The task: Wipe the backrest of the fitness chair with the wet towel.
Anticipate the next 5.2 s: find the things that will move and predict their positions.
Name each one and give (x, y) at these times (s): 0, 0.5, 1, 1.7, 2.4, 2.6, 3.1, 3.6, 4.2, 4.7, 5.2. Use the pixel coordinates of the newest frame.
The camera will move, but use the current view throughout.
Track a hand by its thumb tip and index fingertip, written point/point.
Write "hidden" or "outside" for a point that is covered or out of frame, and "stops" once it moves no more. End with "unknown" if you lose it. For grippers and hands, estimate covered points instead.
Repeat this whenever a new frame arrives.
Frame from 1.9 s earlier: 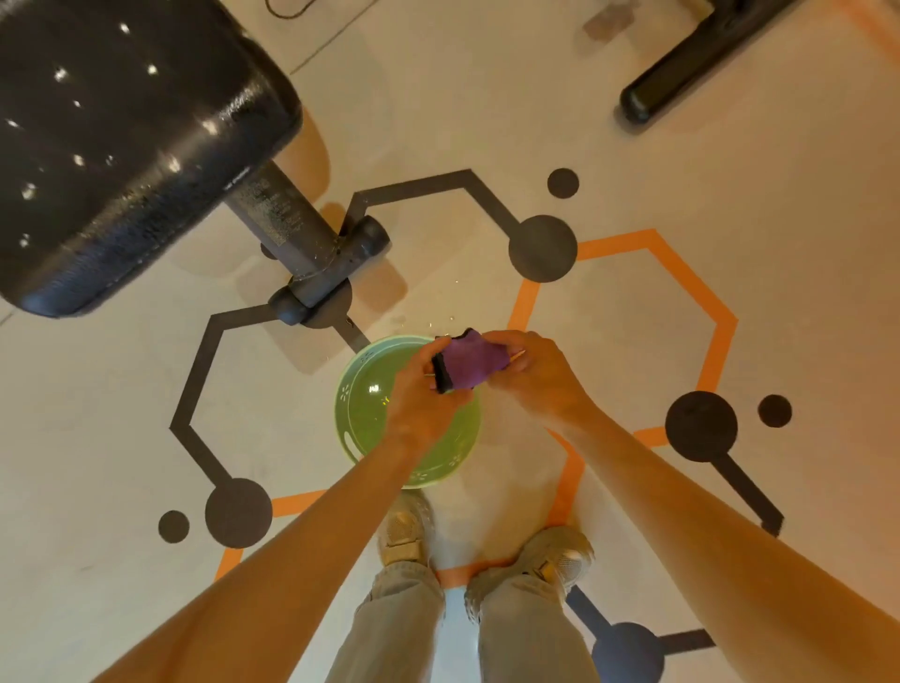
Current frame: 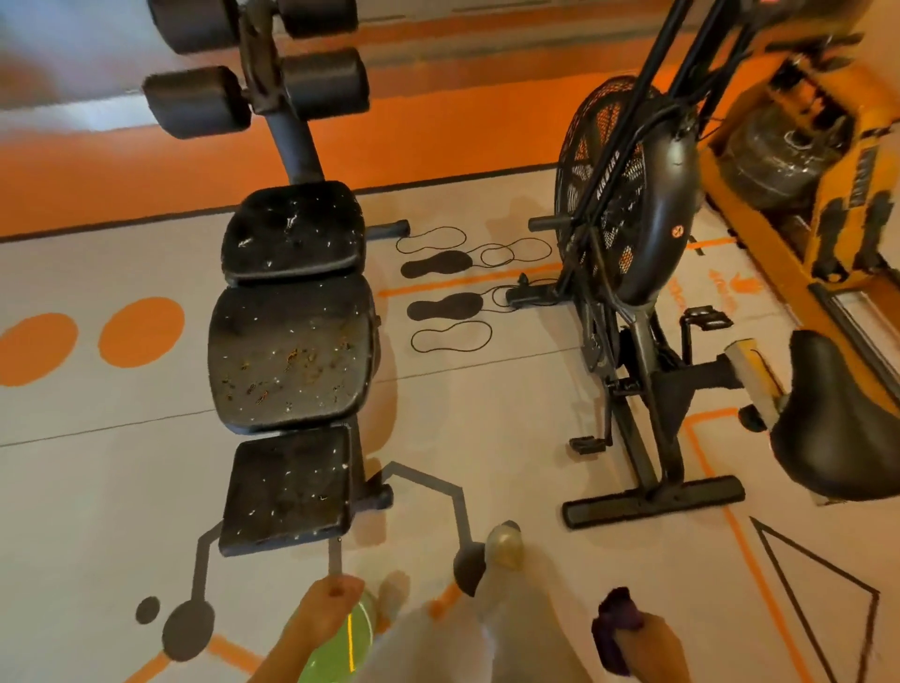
purple towel with black edging: hidden hidden (521, 297) (382, 189) (336, 191) (335, 193) (329, 184) (327, 183) (335, 195) (322, 182) (320, 189)

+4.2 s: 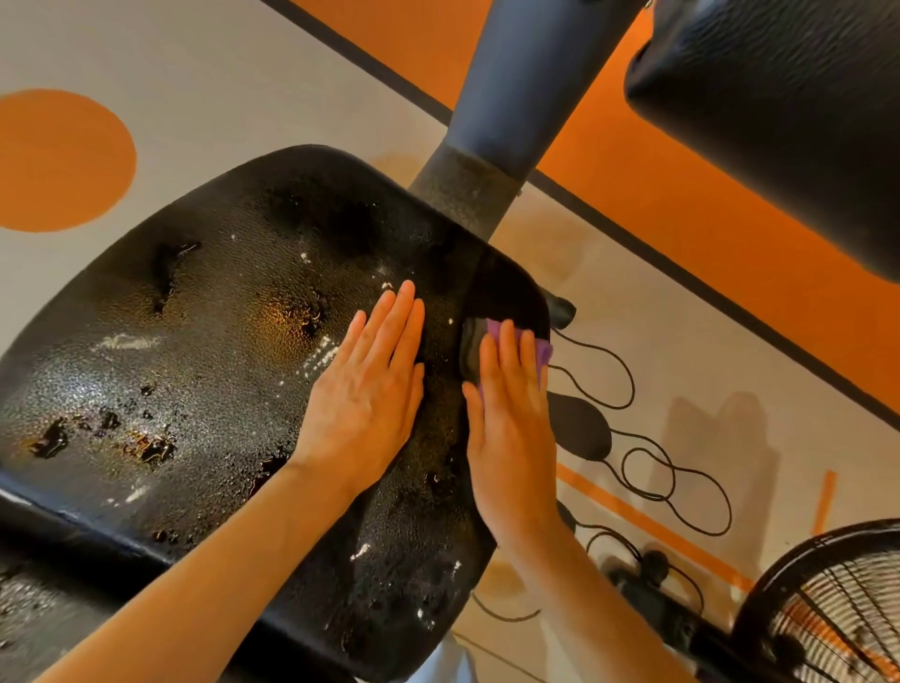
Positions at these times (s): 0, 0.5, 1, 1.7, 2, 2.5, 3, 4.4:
purple towel with black edging: (503, 351) (501, 264) (480, 296) (498, 243) (465, 272) (466, 238) (409, 335) (374, 269)
left hand: (417, 361)/(410, 300) (350, 347)/(344, 279) (292, 346)/(290, 285) (298, 350)/(293, 285) (300, 349)/(292, 283) (297, 347)/(291, 283) (295, 350)/(289, 286) (162, 433)/(119, 357)
right hand: (470, 386)/(489, 339) (469, 273)/(502, 236) (447, 300)/(470, 260) (473, 246)/(480, 219) (435, 293)/(444, 256) (435, 242)/(450, 209) (375, 367)/(382, 312) (347, 290)/(358, 243)

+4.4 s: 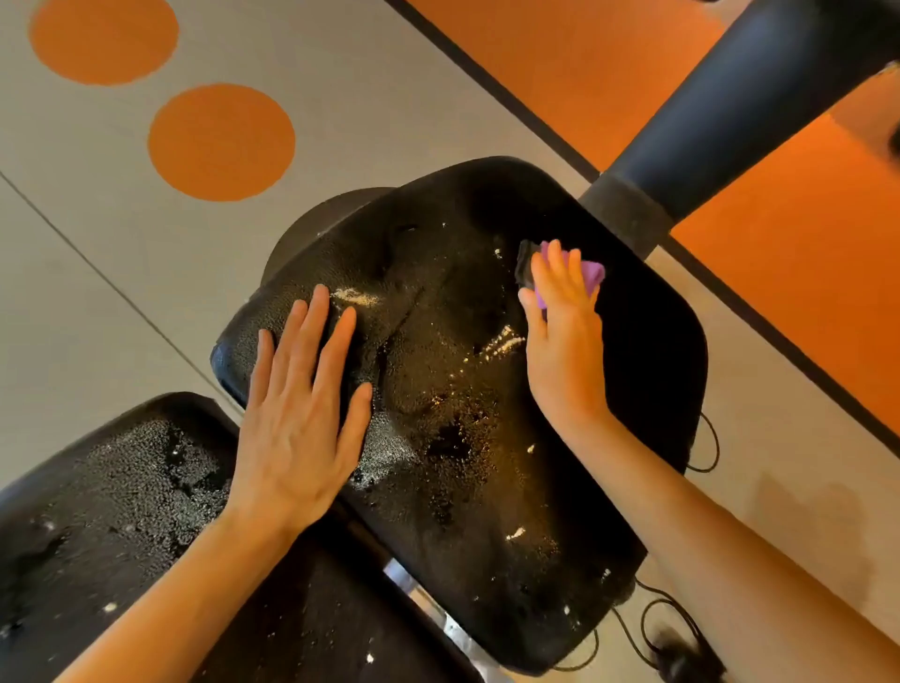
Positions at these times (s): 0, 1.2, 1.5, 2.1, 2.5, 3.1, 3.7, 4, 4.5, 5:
purple towel with black edging: (558, 275) (524, 225) (495, 250) (497, 180) (416, 195) (442, 247) (407, 203) (436, 263) (370, 210) (429, 299)
right hand: (531, 289)/(546, 249) (501, 241)/(506, 201) (479, 274)/(480, 227) (466, 199)/(466, 174) (396, 219)/(389, 184) (433, 281)/(421, 227) (400, 239)/(387, 197) (428, 300)/(412, 253) (364, 247)/(349, 205) (424, 355)/(402, 304)

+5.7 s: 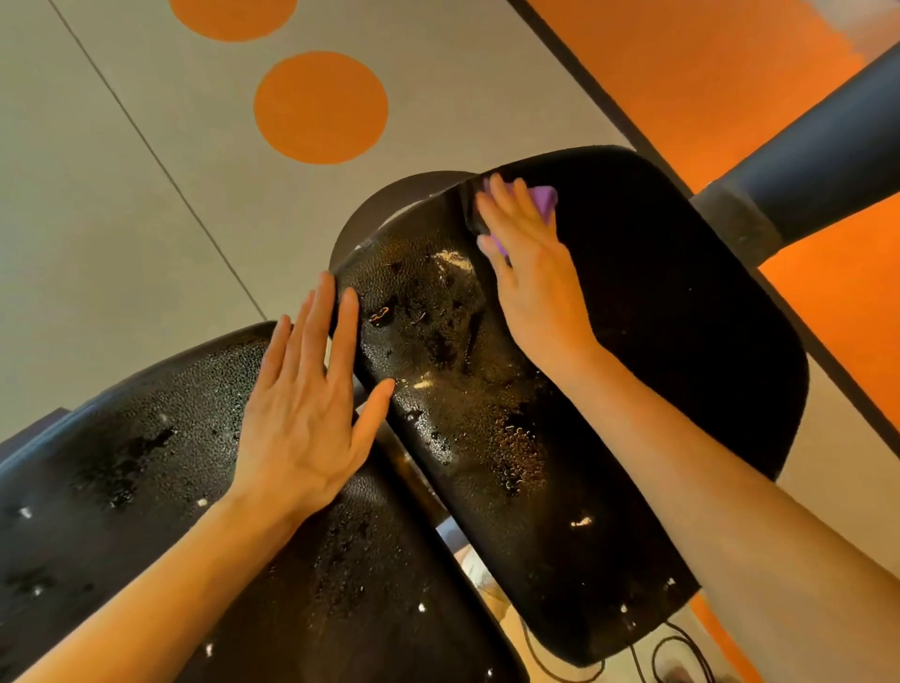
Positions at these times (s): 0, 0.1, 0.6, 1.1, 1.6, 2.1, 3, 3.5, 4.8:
purple towel with black edging: (509, 211) (533, 307) (496, 256) (515, 185) (406, 244) (490, 186) (523, 352) (587, 315) (714, 329)
left hand: (389, 376)/(346, 288) (389, 376)/(344, 290) (389, 376)/(346, 288) (390, 375)/(345, 289) (386, 375)/(341, 293) (389, 376)/(342, 292) (388, 378)/(342, 291) (387, 379)/(342, 293) (460, 511)/(465, 425)
right hand: (485, 248)/(483, 203) (509, 346)/(508, 286) (474, 283)/(471, 237) (483, 203)/(489, 165) (400, 293)/(381, 244) (463, 210)/(470, 164) (491, 388)/(504, 330) (563, 342)/(576, 292) (688, 340)/(711, 300)

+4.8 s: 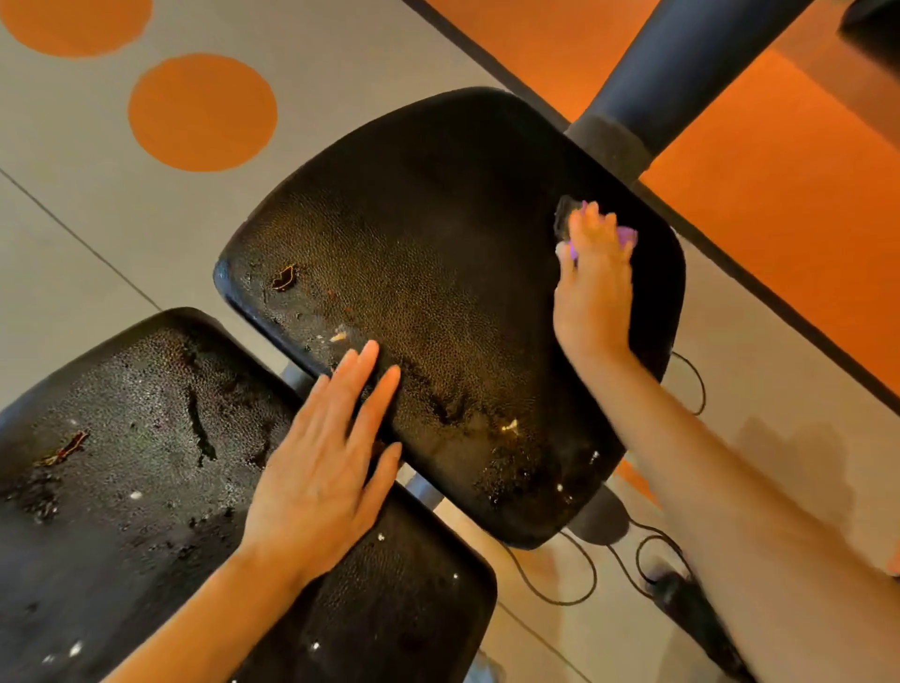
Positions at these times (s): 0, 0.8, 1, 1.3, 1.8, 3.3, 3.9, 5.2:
purple towel with black edging: (593, 232) (609, 259) (558, 354) (564, 374) (608, 315) (550, 442) (503, 436) (453, 459)
left hand: (398, 442)/(388, 366) (409, 448)/(385, 371) (412, 450)/(388, 370) (415, 451)/(390, 369) (412, 452)/(389, 369) (414, 452)/(387, 364) (407, 443)/(386, 366) (286, 431)/(236, 359)
right hand: (574, 247)/(586, 207) (585, 282)/(594, 240) (551, 389)/(542, 340) (536, 402)/(544, 356) (596, 337)/(597, 293) (536, 477)/(537, 424) (477, 471)/(474, 416) (468, 495)/(417, 462)

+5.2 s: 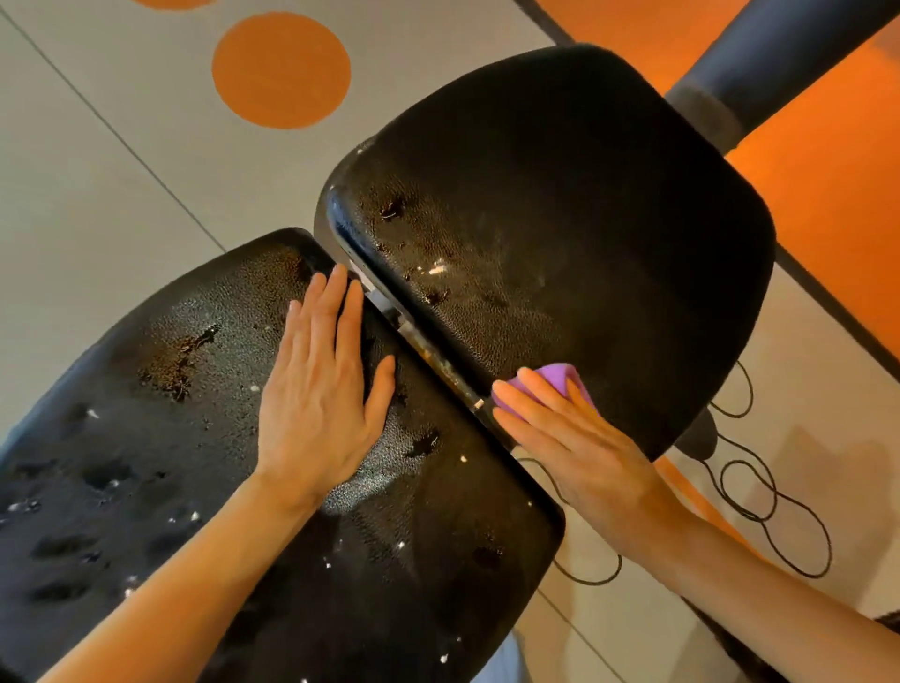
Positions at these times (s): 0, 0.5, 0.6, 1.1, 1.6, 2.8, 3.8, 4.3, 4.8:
purple towel with black edging: (539, 394) (458, 297) (442, 288) (545, 324) (497, 294) (398, 248) (400, 181) (397, 183) (364, 139)
left hand: (385, 350)/(346, 279) (390, 353)/(350, 280) (388, 354)/(348, 280) (389, 352)/(351, 279) (390, 350)/(347, 277) (322, 300)/(269, 236) (323, 298)/(268, 233) (339, 259)/(284, 201) (353, 242)/(297, 198)
right hand: (553, 427)/(501, 395) (464, 343)/(426, 302) (457, 336)/(421, 296) (533, 368)/(518, 314) (480, 335)/(465, 283) (411, 298)/(370, 262) (393, 227)/(378, 168) (392, 232)/(374, 173) (372, 172)/(347, 149)

